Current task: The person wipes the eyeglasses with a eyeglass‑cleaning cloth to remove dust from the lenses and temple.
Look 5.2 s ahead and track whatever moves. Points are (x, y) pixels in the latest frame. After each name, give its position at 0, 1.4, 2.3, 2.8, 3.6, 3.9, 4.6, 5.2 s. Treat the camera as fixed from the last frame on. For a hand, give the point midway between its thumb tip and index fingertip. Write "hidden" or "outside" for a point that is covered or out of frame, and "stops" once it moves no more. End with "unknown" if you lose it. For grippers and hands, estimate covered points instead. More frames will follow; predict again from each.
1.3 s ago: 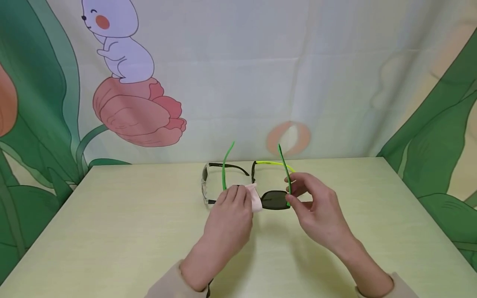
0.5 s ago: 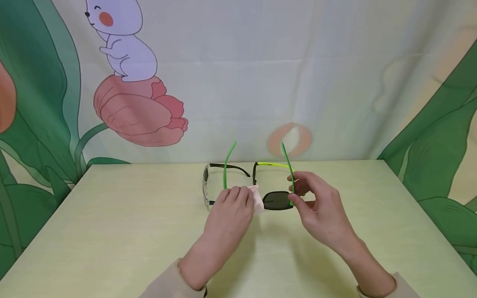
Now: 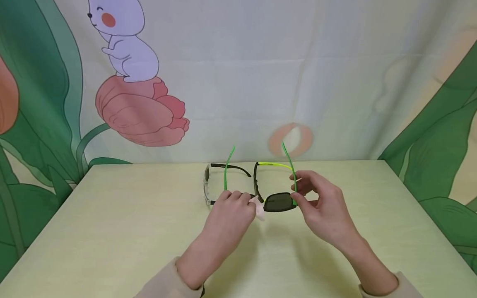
black sunglasses with green temples: (263, 199) (266, 199) (268, 198) (272, 203) (282, 210) (292, 215) (293, 210) (285, 199)
pale pink eyeglass-cleaning cloth: (258, 207) (262, 208) (262, 201) (266, 212) (266, 225) (278, 235) (287, 240) (286, 230)
left hand: (236, 205) (238, 204) (241, 199) (241, 210) (245, 221) (253, 224) (261, 228) (260, 221)
right hand: (281, 184) (283, 181) (282, 181) (285, 176) (284, 172) (289, 171) (289, 168) (272, 191)

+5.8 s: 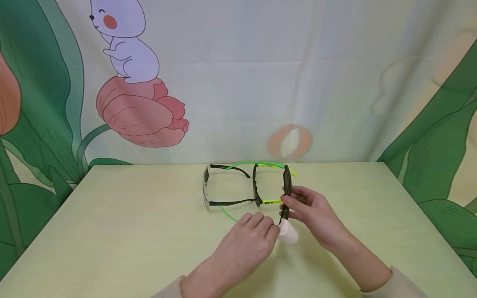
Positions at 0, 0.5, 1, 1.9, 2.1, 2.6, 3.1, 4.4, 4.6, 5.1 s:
black sunglasses with green temples: (285, 199) (289, 198) (295, 200) (300, 204) (300, 204) (290, 208) (289, 207) (300, 203) (297, 203) (292, 205)
pale pink eyeglass-cleaning cloth: (287, 232) (287, 231) (278, 233) (264, 240) (264, 240) (281, 247) (284, 245) (264, 238) (269, 240) (284, 241)
left hand: (261, 221) (259, 221) (250, 222) (246, 225) (247, 226) (258, 231) (260, 231) (247, 224) (251, 226) (261, 227)
right hand: (273, 189) (275, 187) (281, 185) (286, 188) (285, 189) (276, 192) (275, 192) (285, 187) (283, 188) (279, 188)

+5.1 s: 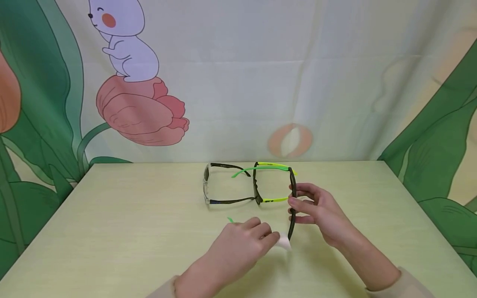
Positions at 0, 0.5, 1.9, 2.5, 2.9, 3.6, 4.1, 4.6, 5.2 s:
black sunglasses with green temples: (292, 205) (299, 206) (309, 218) (305, 219) (298, 221) (284, 231) (282, 230) (291, 219) (289, 221)
pale pink eyeglass-cleaning cloth: (283, 242) (270, 240) (233, 212) (234, 210) (238, 211) (255, 204) (260, 199) (243, 197) (243, 195)
left hand: (260, 228) (253, 227) (229, 200) (228, 199) (232, 200) (249, 195) (251, 193) (235, 190) (235, 189)
right hand: (279, 189) (284, 188) (290, 200) (287, 202) (280, 203) (267, 211) (266, 210) (275, 201) (273, 203)

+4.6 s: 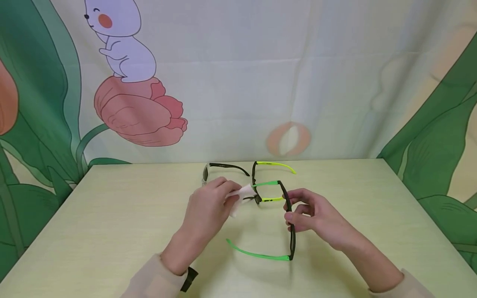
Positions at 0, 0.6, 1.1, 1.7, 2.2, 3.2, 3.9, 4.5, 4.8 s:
black sunglasses with green temples: (290, 218) (288, 220) (281, 226) (284, 225) (292, 215) (326, 190) (327, 189) (326, 185) (323, 184)
pale pink eyeglass-cleaning cloth: (241, 196) (242, 195) (258, 195) (257, 194) (241, 190) (226, 199) (235, 204) (236, 209) (236, 211)
left hand: (234, 190) (233, 189) (247, 188) (247, 188) (233, 186) (222, 192) (227, 198) (229, 202) (229, 204)
right hand: (274, 200) (272, 202) (264, 207) (268, 206) (276, 197) (308, 178) (309, 179) (311, 175) (311, 174)

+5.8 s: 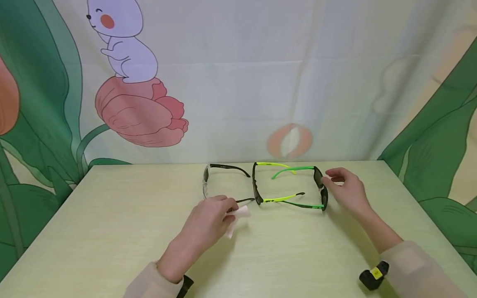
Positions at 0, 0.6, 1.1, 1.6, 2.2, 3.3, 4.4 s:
black sunglasses with neon yellow temples: (255, 183) (255, 183) (255, 183) (255, 183) (254, 176) (249, 173) (254, 170)
pale pink eyeglass-cleaning cloth: (238, 217) (242, 219) (242, 222) (242, 222) (241, 218) (251, 189) (262, 185)
left hand: (231, 208) (235, 211) (234, 211) (234, 212) (234, 208) (242, 181) (251, 190)
right hand: (309, 172) (268, 192) (258, 196) (257, 196) (260, 189) (263, 188) (272, 179)

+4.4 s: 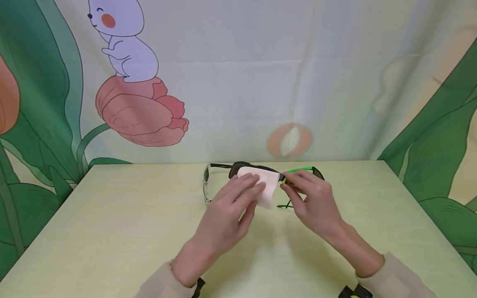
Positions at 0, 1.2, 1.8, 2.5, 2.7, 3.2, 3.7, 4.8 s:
black sunglasses with neon yellow temples: (254, 169) (252, 186) (250, 184) (254, 187) (250, 186) (245, 188) (252, 183) (251, 184)
pale pink eyeglass-cleaning cloth: (262, 185) (259, 179) (261, 181) (257, 183) (250, 175) (249, 160) (262, 167) (273, 188)
left hand: (252, 189) (249, 184) (249, 184) (245, 182) (237, 168) (233, 152) (247, 170) (259, 190)
right hand: (272, 179) (269, 183) (268, 184) (269, 185) (269, 185) (266, 189) (268, 188) (272, 181)

